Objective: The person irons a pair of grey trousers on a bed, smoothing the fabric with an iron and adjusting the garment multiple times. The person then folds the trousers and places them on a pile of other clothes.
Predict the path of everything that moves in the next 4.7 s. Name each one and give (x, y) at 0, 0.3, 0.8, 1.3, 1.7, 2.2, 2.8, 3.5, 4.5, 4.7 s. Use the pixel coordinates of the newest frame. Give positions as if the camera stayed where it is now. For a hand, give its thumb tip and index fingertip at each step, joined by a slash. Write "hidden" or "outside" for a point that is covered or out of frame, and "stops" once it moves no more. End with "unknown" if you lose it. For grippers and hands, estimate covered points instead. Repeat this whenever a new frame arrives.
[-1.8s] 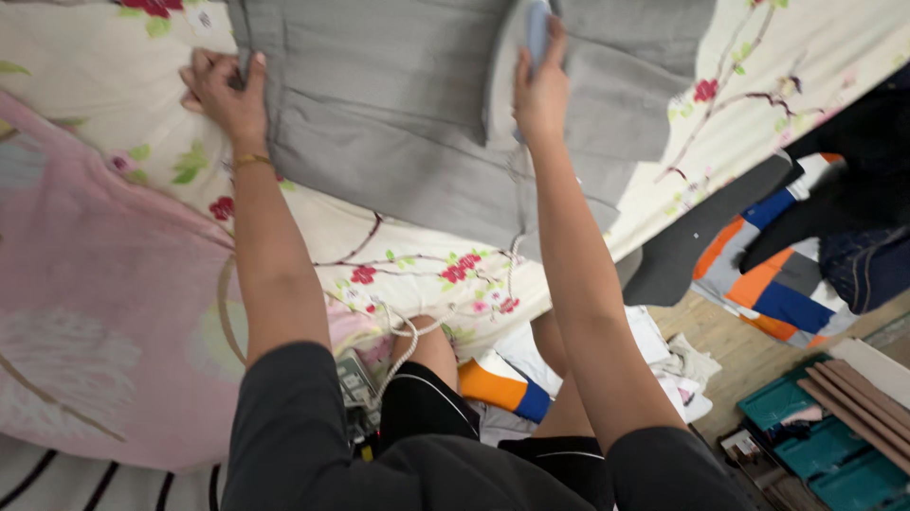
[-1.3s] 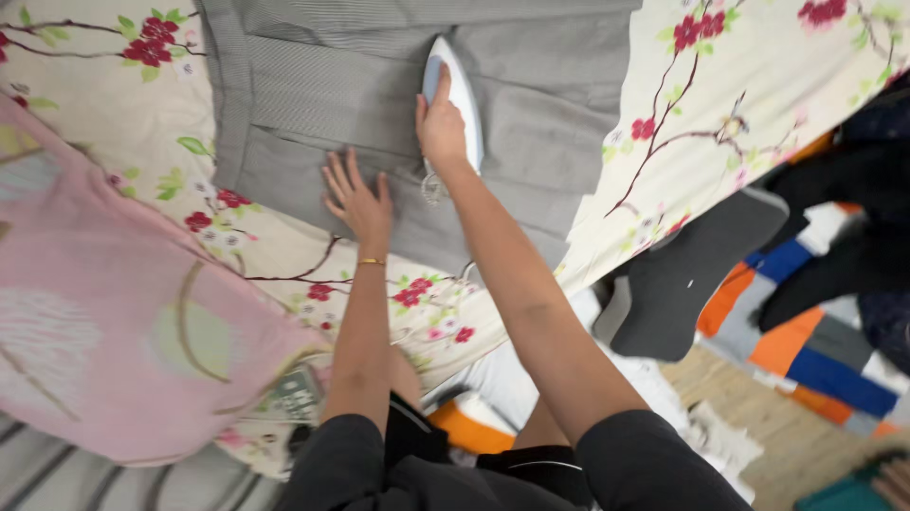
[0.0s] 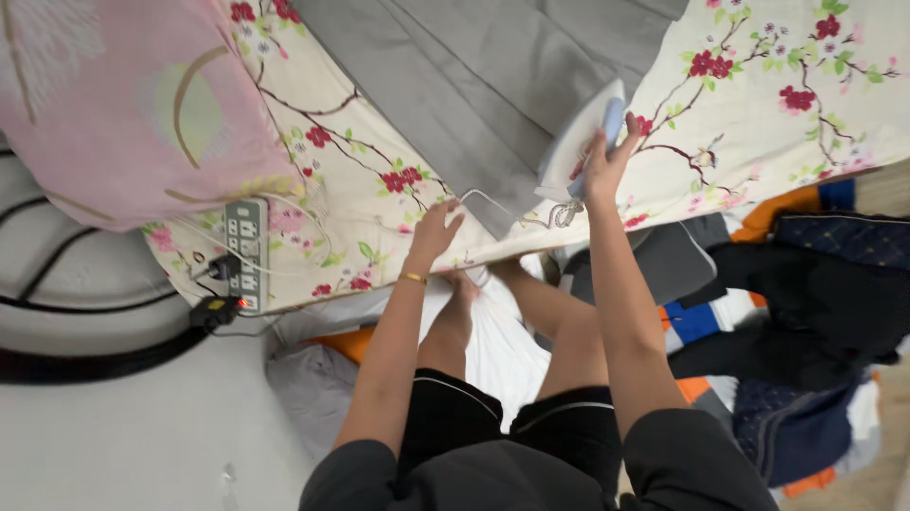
white and blue corded iron: (583, 142) (633, 157) (634, 165) (634, 165) (644, 155) (660, 159) (510, 60) (605, 120) (604, 119) (611, 108)
grey pleated garment: (483, 78) (483, 78) (502, 82) (520, 89) (524, 80) (515, 57) stops
left hand: (461, 214)/(455, 202) (483, 205)/(478, 194) (554, 147)/(550, 164) (568, 154)/(563, 160) (577, 158)/(568, 165) (572, 125)/(585, 99) (471, 145)/(479, 117) (571, 98)/(579, 57) (572, 110)/(581, 63) (572, 106)/(581, 60)
right hand: (598, 131)/(630, 113) (633, 152)/(668, 134) (606, 87)/(618, 70) (612, 90)/(632, 86) (647, 143)/(679, 134) (675, 149)/(668, 151) (503, 40)/(509, 48) (611, 112)/(610, 124) (615, 109)/(611, 121) (625, 96)/(619, 109)

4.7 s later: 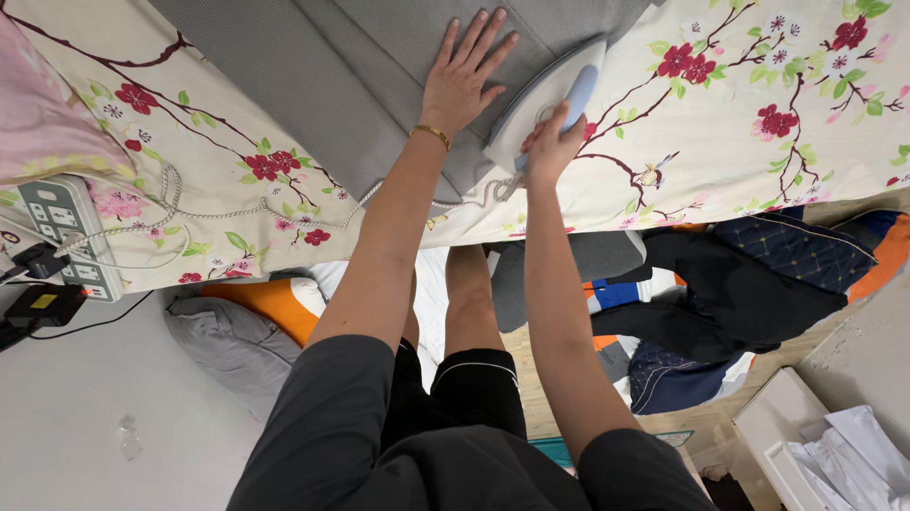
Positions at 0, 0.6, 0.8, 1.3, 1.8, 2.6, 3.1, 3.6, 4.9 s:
white and blue corded iron: (546, 111) (554, 117) (544, 96) outside (465, 37) (548, 107) (549, 109) (543, 98) outside
left hand: (504, 86)/(518, 33) (477, 75)/(483, 29) (407, 82)/(393, 43) (337, 85)/(328, 47) (383, 59)/(383, 7) (517, 68)/(517, 8) (519, 65)/(519, 8) (446, 128)/(448, 99) (434, 77)/(428, 29)
right hand: (565, 99)/(557, 110) (573, 112)/(564, 121) (564, 82)/(557, 93) outside (470, 26)/(475, 37) (567, 104)/(559, 118) (567, 104)/(556, 117) (554, 97)/(555, 108) outside

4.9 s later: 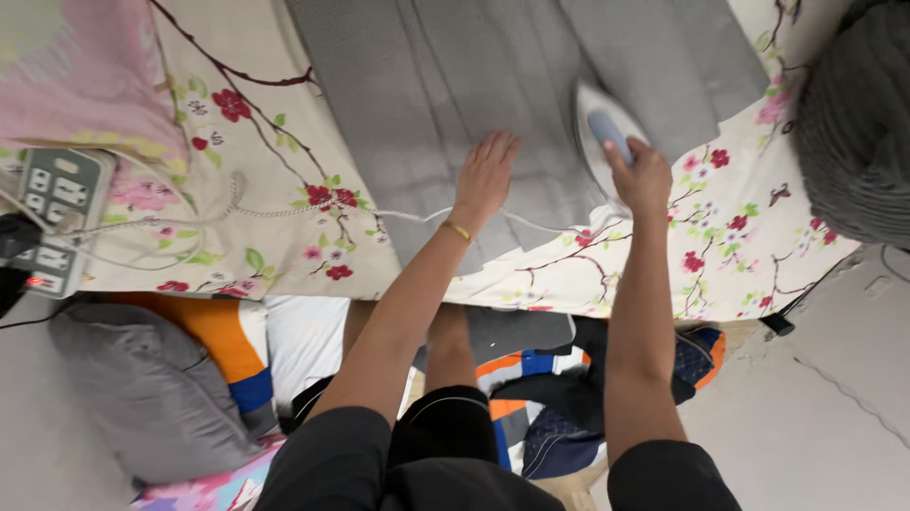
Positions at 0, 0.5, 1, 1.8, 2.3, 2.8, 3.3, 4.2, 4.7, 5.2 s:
white and blue corded iron: (611, 145) (565, 70) (571, 86) (582, 112) (582, 100) (559, 25) (558, 46) (555, 210) (446, 94) (489, 196)
left hand: (505, 171)/(516, 138) (509, 155)/(513, 100) (504, 148)/(514, 98) (499, 138)/(502, 90) (486, 134)/(487, 88) (483, 133)/(485, 90) (474, 133)/(485, 93) (395, 138)/(348, 110) (380, 154)/(340, 132) (412, 161)/(374, 124)
right hand: (606, 139)/(617, 151) (564, 39)/(581, 57) unknown

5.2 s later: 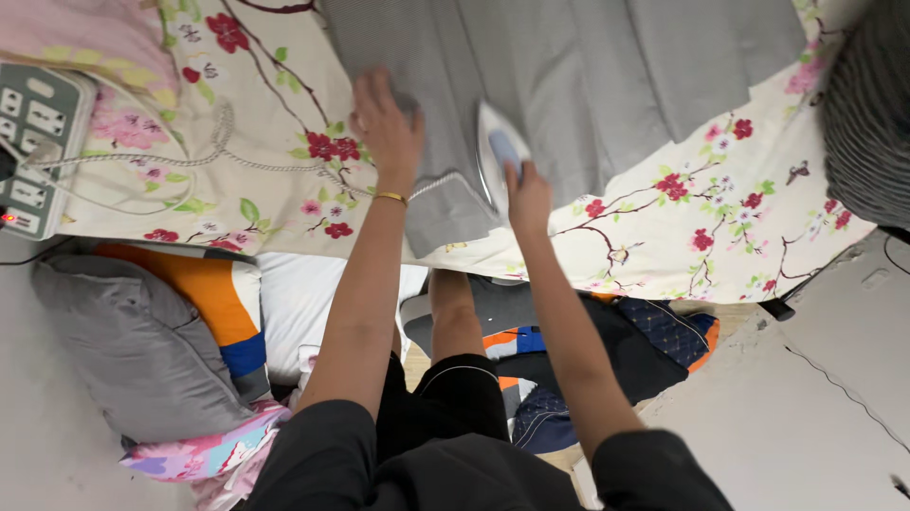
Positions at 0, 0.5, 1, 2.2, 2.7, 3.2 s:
white and blue corded iron: (503, 159) (581, 225) (647, 180) (641, 195) stops
left hand: (424, 116)/(386, 71) (522, 161)/(530, 115) (535, 170)/(537, 146) (519, 1)/(513, 2) outside unknown
right hand: (509, 163)/(519, 172) (613, 222)/(594, 229) (671, 187)/(660, 185) (672, 82)/(725, 55) (665, 41)/(718, 28) (671, 154)/(735, 157)

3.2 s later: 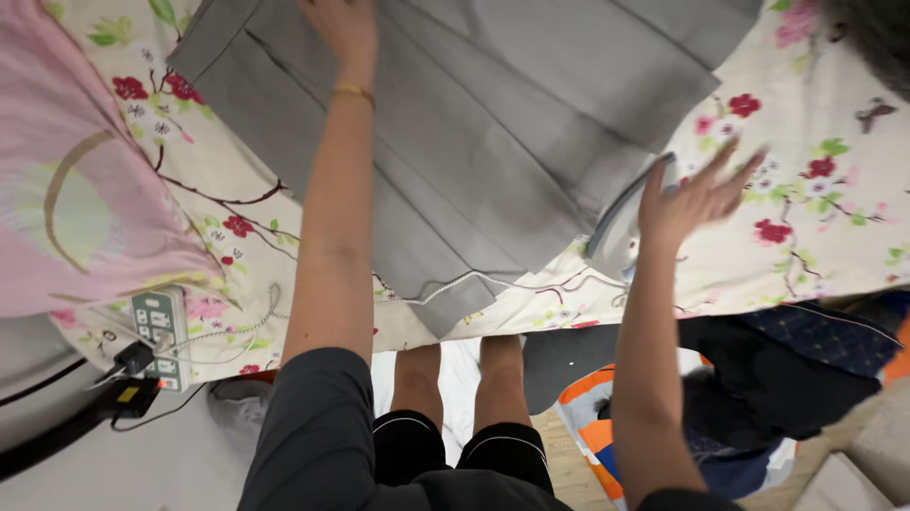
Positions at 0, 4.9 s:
white and blue corded iron: (626, 220) (674, 82)
right hand: (651, 168)/(729, 147) (689, 51)/(678, 67)

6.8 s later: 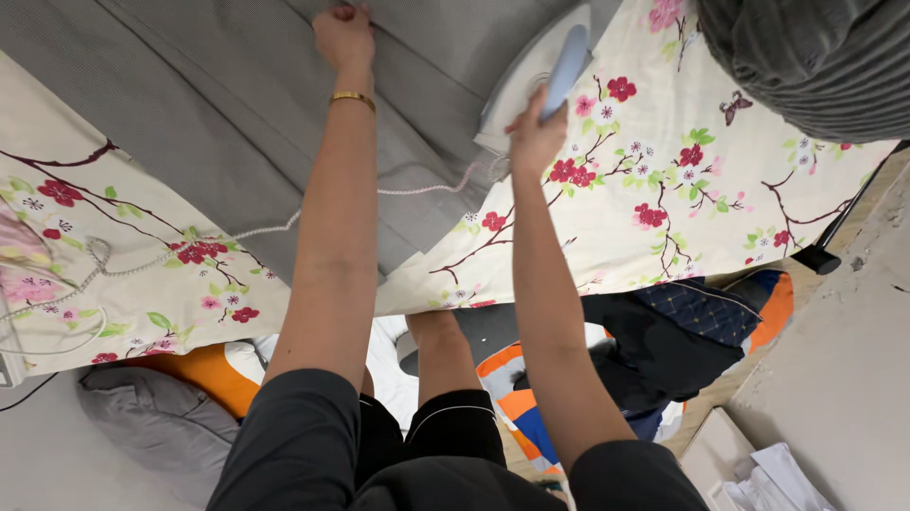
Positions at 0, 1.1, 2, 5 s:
white and blue corded iron: (537, 82) (543, 81) (553, 63) (452, 31)
left hand: (359, 5)/(359, 17) (487, 58)/(492, 10) (488, 62)/(492, 16) unknown
right hand: (538, 82)/(535, 96) (545, 82)/(543, 92) (561, 55)/(557, 67) outside/(470, 17)

